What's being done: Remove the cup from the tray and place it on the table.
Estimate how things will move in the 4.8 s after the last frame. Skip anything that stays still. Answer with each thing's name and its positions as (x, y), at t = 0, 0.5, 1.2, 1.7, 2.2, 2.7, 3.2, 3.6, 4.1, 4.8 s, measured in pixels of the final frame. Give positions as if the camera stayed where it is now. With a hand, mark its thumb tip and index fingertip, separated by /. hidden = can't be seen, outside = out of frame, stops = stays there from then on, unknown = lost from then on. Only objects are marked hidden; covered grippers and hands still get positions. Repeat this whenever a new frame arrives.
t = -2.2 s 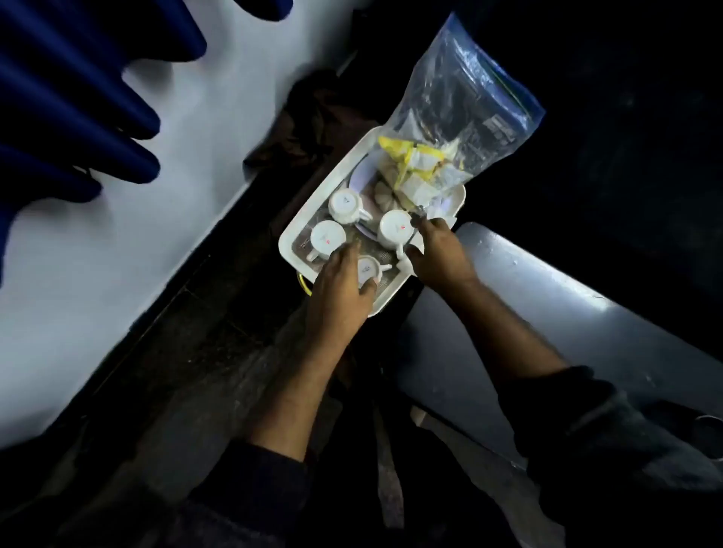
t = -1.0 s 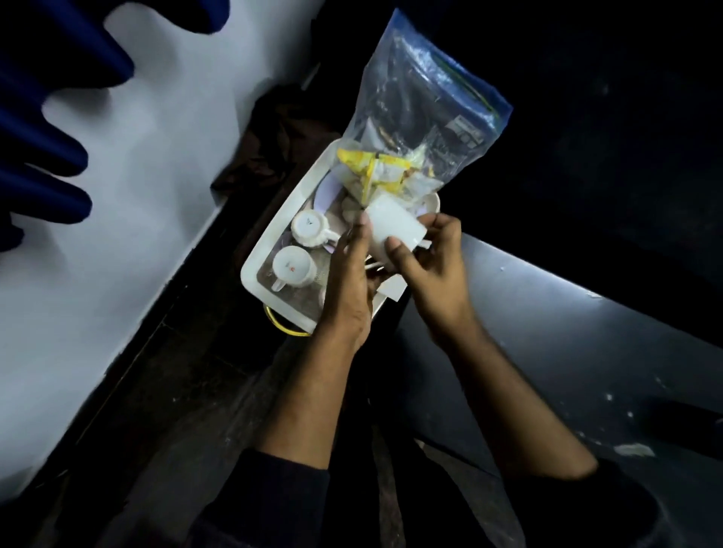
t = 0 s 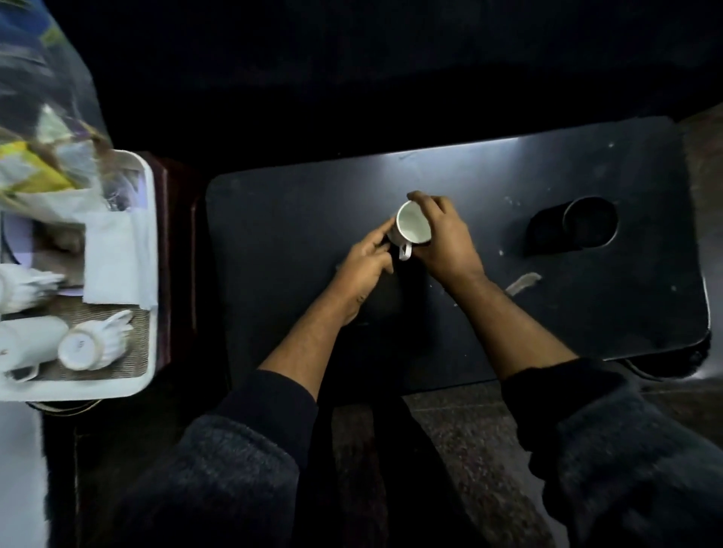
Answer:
ribbed white teacup with gold trim: (94, 343) (94, 343) (94, 343) (83, 353) outside outside (82, 276) (317, 262) (345, 287) (362, 273)
plain white mug: (29, 343) (29, 343) (29, 343) (29, 343) (29, 343) outside (166, 210) (423, 273) (425, 295) (417, 284)
left hand: (385, 272)/(395, 222) (381, 263)/(384, 220) (20, 384)/(4, 350) (55, 416)/(16, 386) (2, 417)/outside outside (105, 272)/(40, 277) (343, 273)/(299, 248) (374, 297)/(331, 277) (382, 279)/(358, 257)
right hand: (400, 246)/(410, 198) (412, 247)/(431, 187) (81, 357)/(60, 330) (84, 369)/(55, 339) outside (9, 367)/outside (148, 239)/(152, 174) (408, 288)/(440, 250) (413, 306)/(434, 274) (415, 278)/(423, 271)

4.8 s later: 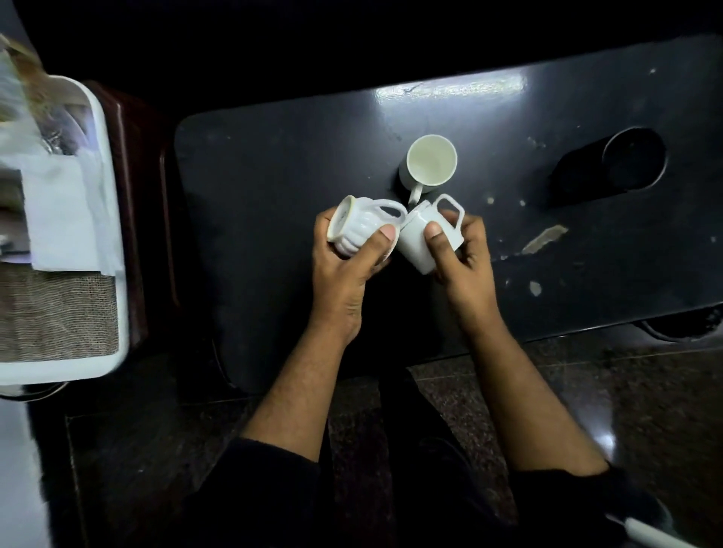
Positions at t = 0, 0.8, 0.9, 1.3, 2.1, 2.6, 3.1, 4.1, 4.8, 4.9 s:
ribbed white teacup with gold trim: (364, 226) (303, 248) (298, 252) (318, 209) (475, 200) (467, 220) (455, 247) (445, 248) stops
plain white mug: (430, 236) (362, 255) (359, 260) (350, 260) stops
left hand: (390, 231)/(359, 207) (324, 242)/(300, 231) (317, 248)/(293, 240) (357, 225)/(310, 189) (469, 238)/(444, 177) (491, 242)/(452, 169) (433, 255)/(414, 208) outside outside outside
right hand: (429, 229)/(436, 223) (374, 268)/(336, 232) (384, 262)/(333, 237) (378, 201)/(372, 150) (500, 193)/(477, 212) (469, 264)/(469, 202) (430, 263)/(463, 226) (17, 304)/outside outside outside

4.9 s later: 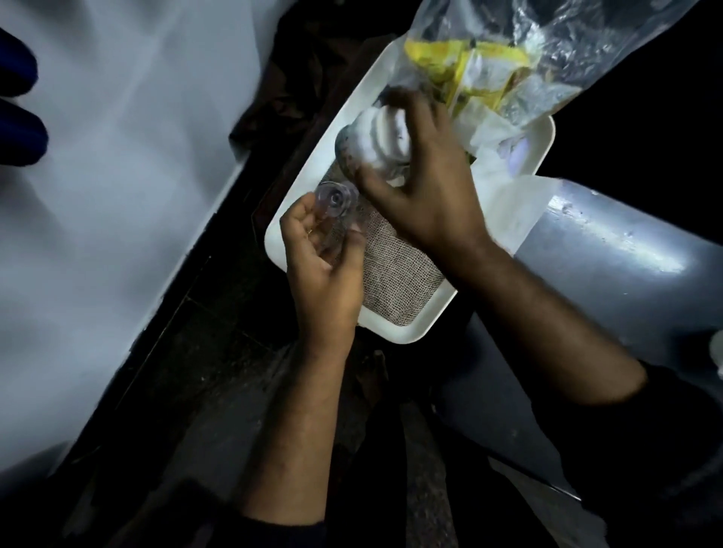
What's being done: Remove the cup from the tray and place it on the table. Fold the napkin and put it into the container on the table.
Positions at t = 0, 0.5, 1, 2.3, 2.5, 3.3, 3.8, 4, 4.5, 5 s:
ribbed white teacup: (376, 142) (573, 246) (672, 309) (685, 321) stops
white paper napkin: (514, 206) (514, 206) (514, 206) (514, 206) (514, 206) (466, 223) (512, 224) (681, 248) hidden hidden
left hand: (355, 225)/(317, 200) (618, 291)/(579, 212) (700, 346)/(677, 269) (623, 226)/(617, 212) (522, 195)/(518, 184) (459, 232)/(432, 226) (483, 240)/(511, 216) (656, 205)/(655, 154) unknown
right hand: (364, 164)/(386, 105) (627, 227)/(582, 240) (668, 341)/(710, 274) (648, 244)/(689, 200) (549, 218)/(574, 168) (496, 197)/(516, 164) (549, 215)/(556, 179) outside unknown

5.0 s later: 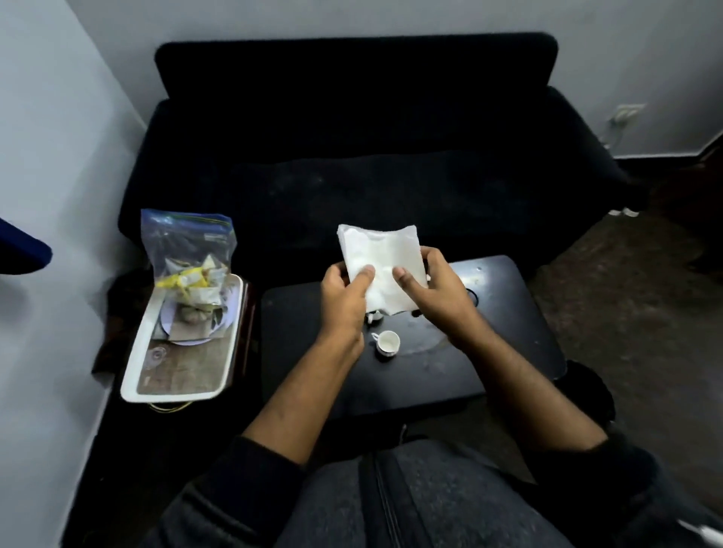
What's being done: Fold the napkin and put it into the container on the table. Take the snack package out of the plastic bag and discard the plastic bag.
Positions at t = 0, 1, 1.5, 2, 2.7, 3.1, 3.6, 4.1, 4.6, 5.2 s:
white paper napkin: (383, 267) (501, 264) (482, 263) (482, 284) (471, 301) (467, 301) (472, 292) stops
left hand: (369, 268)/(361, 265) (490, 271)/(489, 265) (488, 277)/(487, 272) (450, 292)/(459, 297) (466, 302)/(457, 297) (467, 309)/(454, 301) (467, 306)/(458, 278) (477, 316)/(468, 302) (463, 276)/(456, 262) (355, 265)/(339, 248)
right hand: (397, 267)/(409, 253) (519, 254)/(515, 250) (493, 267)/(485, 267) (498, 292)/(487, 283) (473, 300)/(471, 299) (459, 294)/(463, 292) (473, 302)/(469, 288) (480, 291)/(467, 288) (476, 263)/(466, 258) (380, 265)/(368, 251)

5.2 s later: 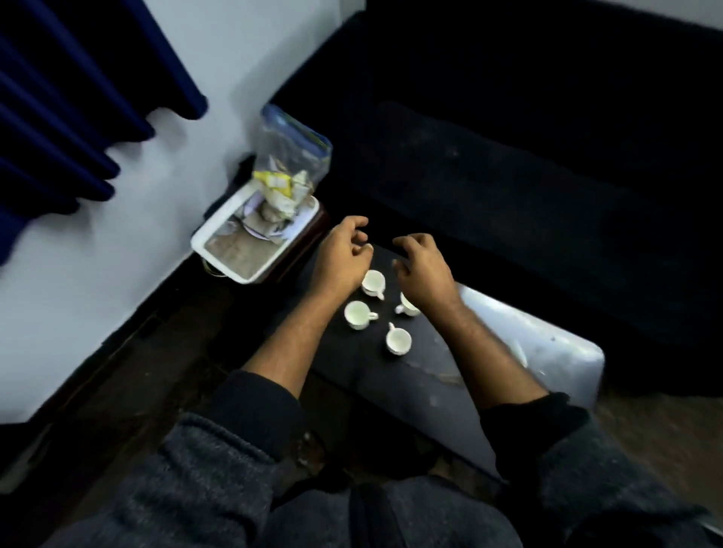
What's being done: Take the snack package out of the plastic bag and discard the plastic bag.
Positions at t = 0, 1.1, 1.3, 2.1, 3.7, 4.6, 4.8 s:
clear plastic zip bag: (289, 164) (289, 164) (296, 159) (279, 158) (319, 203) (366, 212) (372, 235)
yellow and white snack packet: hidden hidden hidden hidden hidden (457, 199) (443, 246)
left hand: (367, 246)/(364, 221) (225, 160)/(220, 143) (237, 156)/(236, 141) (231, 161)/(234, 154) (217, 183)/(255, 197) (303, 202)/(341, 212) (325, 208)/(361, 212)
right hand: (397, 262)/(397, 241) (288, 156)/(297, 147) (292, 152)/(300, 144) (261, 125)/(269, 130) (297, 188)/(294, 185) (462, 161)/(441, 150) (398, 194)/(394, 194)

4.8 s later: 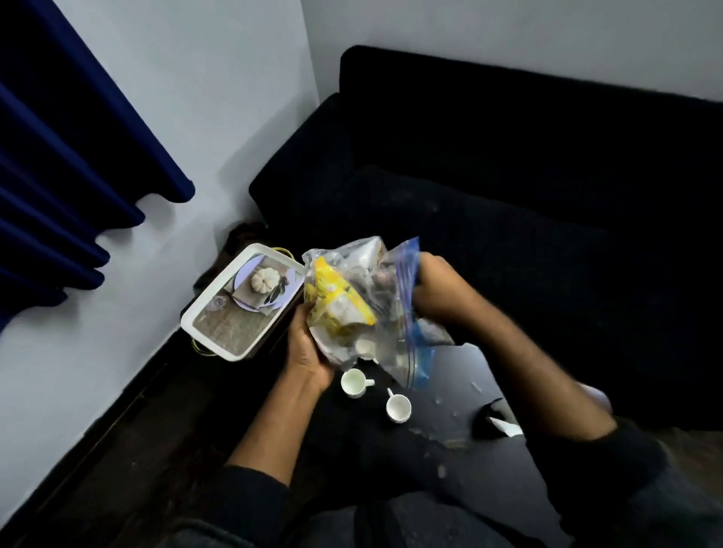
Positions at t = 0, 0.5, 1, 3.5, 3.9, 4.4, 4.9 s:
clear plastic zip bag: (364, 307) (357, 293) (330, 289) (311, 272) (346, 282) (376, 303) (395, 310)
yellow and white snack packet: (434, 333) (408, 336) (387, 333) (375, 387) (464, 362) (443, 397) (441, 388)
dark green snack packet: (364, 260) (351, 246) (331, 254) (339, 302) (442, 311) (443, 366) (451, 359)
left hand: (314, 298)/(350, 300) (317, 289)/(341, 303) (282, 292)/(282, 289) (333, 281)/(364, 290) (322, 305)/(323, 309) (348, 324)/(354, 324) (359, 325)/(357, 317)
right hand: (384, 285)/(381, 284) (366, 273)/(362, 239) (366, 261)/(364, 259) (318, 332)/(351, 296) (445, 314)/(456, 305) (447, 375)/(455, 373) (479, 328)/(482, 324)

